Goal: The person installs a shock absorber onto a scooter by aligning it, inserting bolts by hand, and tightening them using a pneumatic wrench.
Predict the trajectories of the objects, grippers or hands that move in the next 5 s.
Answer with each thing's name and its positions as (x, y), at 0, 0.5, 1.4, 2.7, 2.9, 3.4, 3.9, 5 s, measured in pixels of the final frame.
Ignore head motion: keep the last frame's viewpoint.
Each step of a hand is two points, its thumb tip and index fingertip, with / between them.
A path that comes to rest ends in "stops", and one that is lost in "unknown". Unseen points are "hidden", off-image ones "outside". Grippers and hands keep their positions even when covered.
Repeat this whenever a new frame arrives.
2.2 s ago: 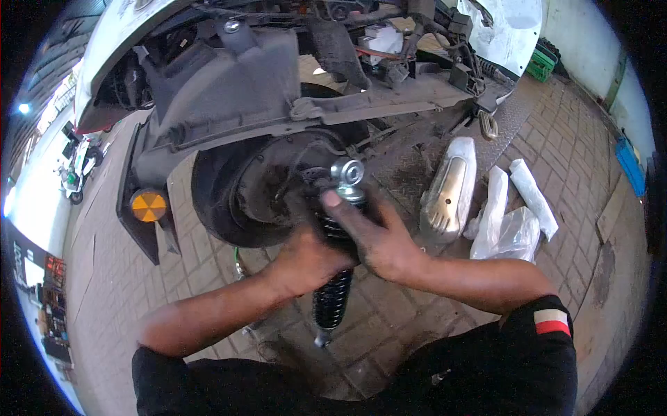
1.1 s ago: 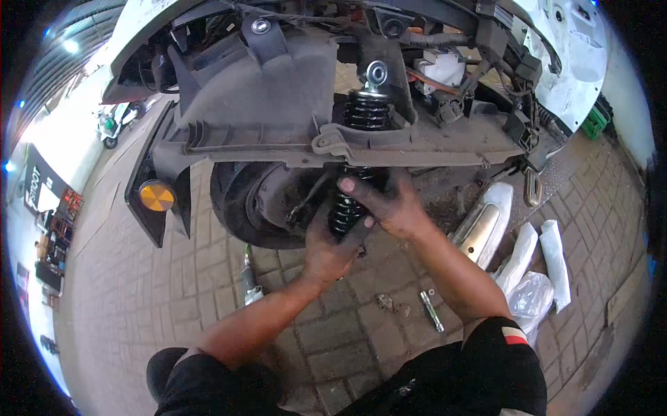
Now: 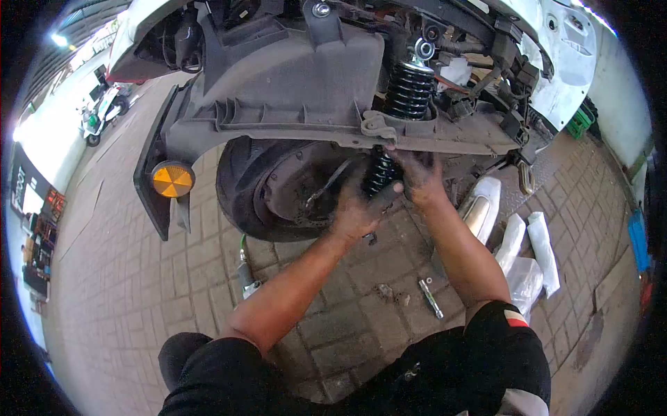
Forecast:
black coil-spring shock absorber: (394, 144) (395, 140) (401, 139) (387, 153) (389, 165) (379, 194) (383, 177) (370, 166)
left hand: (403, 187)/(387, 159) (399, 182)/(388, 160) (405, 181)/(392, 159) (392, 156)/(388, 148) (388, 170)/(389, 155) (387, 183)/(366, 166) (387, 188)/(369, 162) (367, 187)/(380, 172)
right hand: (381, 167)/(380, 140) (381, 159)/(389, 128) (385, 152)/(394, 130) (394, 152)/(390, 133) (394, 133)/(389, 114) (374, 146)/(381, 125) (365, 156)/(374, 122) (369, 141)/(365, 117)

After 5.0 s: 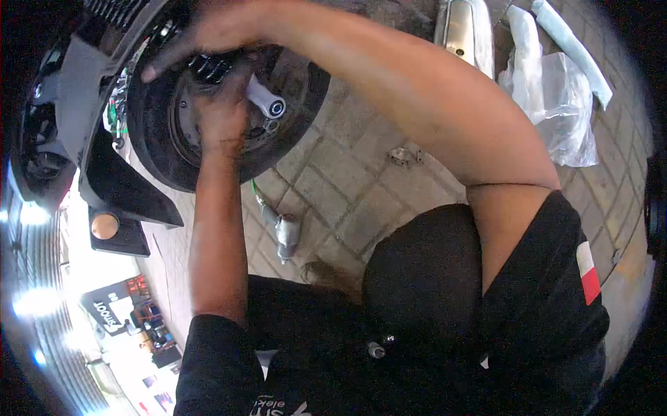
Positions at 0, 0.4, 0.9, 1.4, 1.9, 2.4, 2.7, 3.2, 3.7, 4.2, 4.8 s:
black coil-spring shock absorber: (206, 64) (199, 62) (198, 65) (193, 68) (193, 54) (182, 45) (186, 36) (173, 47) (168, 43) (158, 46) (172, 58)
left hand: (240, 77)/(236, 53) (228, 78)/(237, 61) (235, 74)/(229, 53) (235, 77)/(239, 60) (266, 89)/(225, 76) (250, 83)/(230, 72) (262, 81)/(217, 62) (259, 84)/(216, 68) (252, 76)/(216, 58) (232, 84)/(216, 64) (229, 82)/(229, 58)
right hand: (147, 68)/(160, 41) (140, 70)/(138, 49) (137, 79)/(136, 54) (149, 72)/(145, 46) (178, 88)/(178, 52) (174, 78)/(191, 42) (173, 77)/(185, 29) (174, 83)/(179, 33) (160, 76)/(169, 25) (153, 80)/(166, 51) (139, 80)/(155, 39)

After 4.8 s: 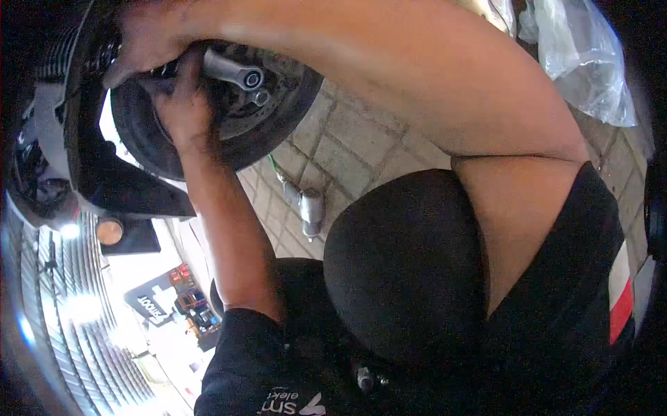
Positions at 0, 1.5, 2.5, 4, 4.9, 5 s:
black coil-spring shock absorber: (130, 60) outside outside (149, 10) (202, 26) (212, 25)
left hand: (197, 64)/(191, 41) (117, 89)/(137, 49) (121, 77)/(130, 49) (133, 39)/(132, 25) (160, 41)/(147, 18) (149, 47)/(132, 23)
right hand: (100, 94)/(115, 50) (184, 57)/(213, 4) (100, 90)/(133, 29) unknown

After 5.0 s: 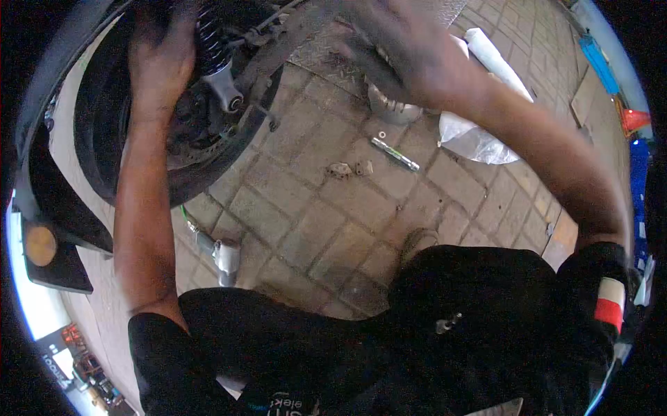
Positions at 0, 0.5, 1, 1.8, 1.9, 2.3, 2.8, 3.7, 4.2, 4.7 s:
black coil-spring shock absorber: (211, 42) (149, 45) (99, 69) (84, 136) (103, 128) (143, 88) outside outside outside outside
left hand: (168, 27)/outside (161, 58)/(135, 50) (170, 121)/(162, 91) (184, 142)/(156, 131) (189, 144)/(160, 136) (203, 136)/(171, 137) unknown
right hand: (350, 47)/outside (382, 210)/(374, 202) outside outside outside outside outside outside unknown

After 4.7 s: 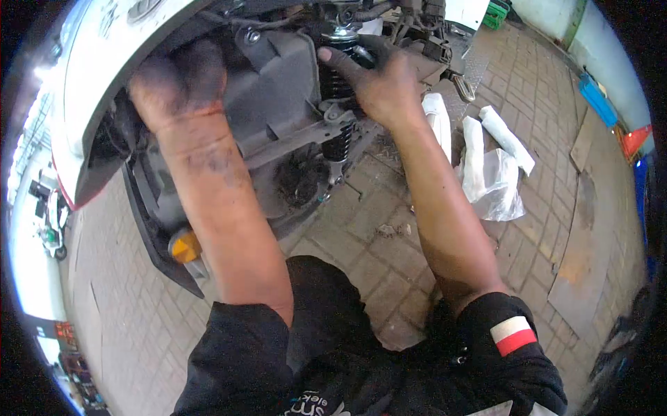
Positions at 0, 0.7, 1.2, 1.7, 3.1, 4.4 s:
black coil-spring shock absorber: (337, 104) (324, 103) (318, 118) stops
silver flange bolt: (362, 52) (351, 75) (341, 93) (340, 74) (326, 74) (339, 70)
left hand: (137, 15)/outside (118, 89)/(141, 40) (139, 133)/(136, 110) (147, 146)/(134, 125) unknown
right hand: (327, 57)/(353, 44) (317, 68)/(338, 58) (312, 92)/(338, 66) (346, 88)/(346, 68) (317, 86)/(339, 81) (326, 81)/(343, 75)

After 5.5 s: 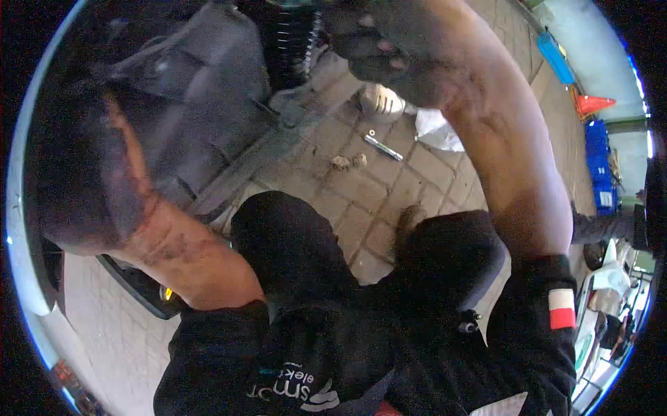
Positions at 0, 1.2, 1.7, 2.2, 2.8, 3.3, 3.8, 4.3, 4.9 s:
silver pneumatic impact wrench: (233, 247) (233, 247) (233, 247) (233, 247) (233, 247) (234, 247) (238, 253) (264, 245) (340, 174)
silver flange bolt: hidden outside hidden hidden hidden (460, 103) (475, 176) hidden hidden
right hand: outside/(345, 13) outside outside outside outside (468, 98)/(461, 92) (468, 165)/(460, 166) (366, 220)/(373, 226) (389, 204)/(366, 180)

